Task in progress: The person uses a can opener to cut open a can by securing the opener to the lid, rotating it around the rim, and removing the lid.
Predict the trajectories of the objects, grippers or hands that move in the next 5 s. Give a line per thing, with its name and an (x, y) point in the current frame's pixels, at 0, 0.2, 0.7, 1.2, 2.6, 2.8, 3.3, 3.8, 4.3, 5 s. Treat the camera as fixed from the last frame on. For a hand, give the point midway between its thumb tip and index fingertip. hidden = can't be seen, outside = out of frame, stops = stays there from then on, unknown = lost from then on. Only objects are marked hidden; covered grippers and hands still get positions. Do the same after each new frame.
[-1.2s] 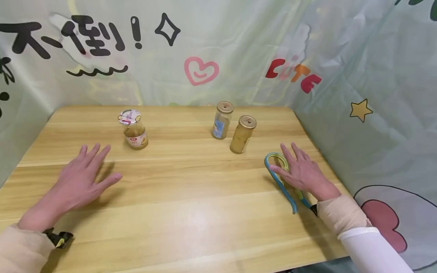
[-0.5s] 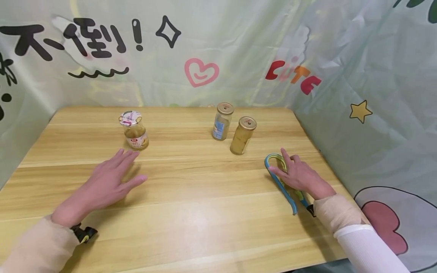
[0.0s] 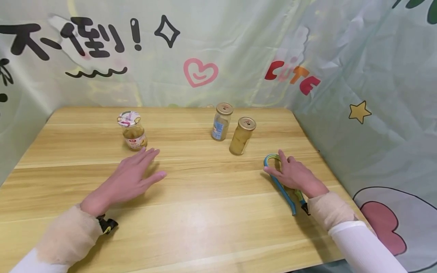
blue and yellow jar opener: (281, 183) (281, 183) (281, 183) (282, 183) (275, 160) (275, 159) (272, 156) (272, 151) (272, 141) (262, 141)
tall glass jar of yellow fruit: (241, 139) (241, 139) (241, 139) (241, 139) (242, 136) (243, 136) (245, 139) (248, 143) (249, 149) (248, 151)
gold metal jar lid: (247, 123) (247, 123) (247, 123) (247, 123) (247, 123) (247, 124) (249, 128) (252, 133) (254, 138) (255, 140)
left hand: (164, 162) (174, 158) (205, 148) (225, 142) (251, 129) (251, 129) (253, 134) (256, 139) (259, 145) (259, 149)
right hand: (277, 160) (277, 158) (277, 160) (276, 166) (277, 157) (277, 156) (272, 153) (274, 146) (274, 137) (265, 138)

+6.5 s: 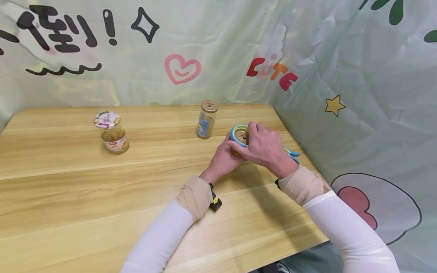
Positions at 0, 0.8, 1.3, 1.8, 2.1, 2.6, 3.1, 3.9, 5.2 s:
blue and yellow jar opener: (243, 142) (243, 143) (243, 143) (242, 143) (243, 144) (243, 145) (244, 149) (246, 149) (249, 149)

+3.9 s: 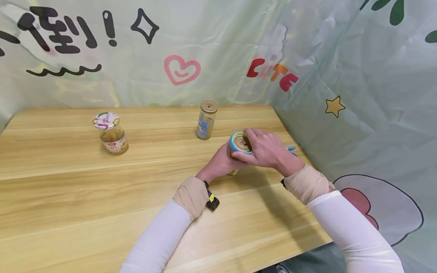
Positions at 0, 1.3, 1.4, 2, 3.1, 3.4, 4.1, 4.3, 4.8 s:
blue and yellow jar opener: (245, 150) (248, 150) (248, 150) (256, 149) (273, 164) (264, 177) (258, 188) (263, 188) (262, 190)
gold metal jar lid: (242, 143) (242, 142) (242, 142) (250, 141) (268, 159) (261, 174) (253, 188) (252, 186) (249, 190)
right hand: (245, 147) (244, 147) (245, 147) (252, 144) (271, 165) (266, 180) (260, 189) (256, 188) (251, 190)

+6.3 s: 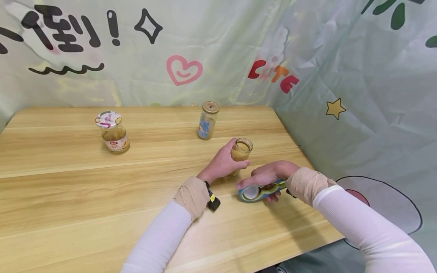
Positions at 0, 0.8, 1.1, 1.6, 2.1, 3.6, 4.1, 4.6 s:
blue and yellow jar opener: (263, 191) (264, 194) (264, 195) (261, 192) (241, 191) (262, 137) (264, 137) (266, 136)
left hand: (252, 152) (253, 152) (254, 152) (254, 147) (249, 143) (247, 141) (219, 129) (208, 119)
right hand: (254, 194) (256, 196) (257, 198) (254, 195) (246, 192) (267, 125) stops

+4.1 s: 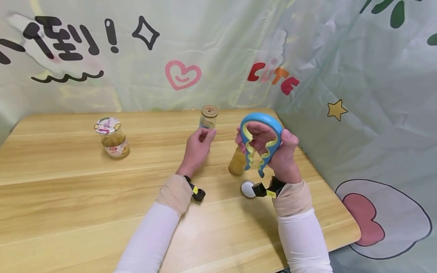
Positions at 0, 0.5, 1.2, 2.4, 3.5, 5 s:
blue and yellow jar opener: (260, 140) (262, 139) (265, 139) (260, 141) (256, 143) (231, 151)
glass jar with blue label: (208, 123) (208, 123) (209, 122) (208, 126) (206, 136) (210, 152)
left hand: (218, 132) (206, 123) (217, 114) (218, 122) (218, 134) (226, 149)
right hand: (262, 130) (262, 131) (267, 129) (260, 131) (256, 135) (224, 146)

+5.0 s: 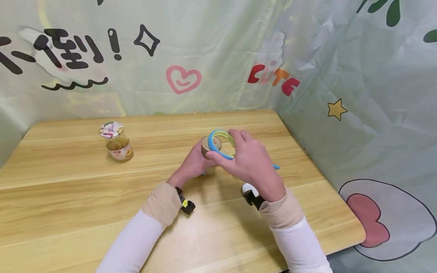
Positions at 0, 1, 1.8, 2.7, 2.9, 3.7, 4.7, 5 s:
blue and yellow jar opener: (229, 152) (218, 156) (217, 157) stops
left hand: (225, 150) (224, 155) (224, 157) (223, 156) (223, 156) (224, 157) stops
right hand: (222, 147) (217, 156) stops

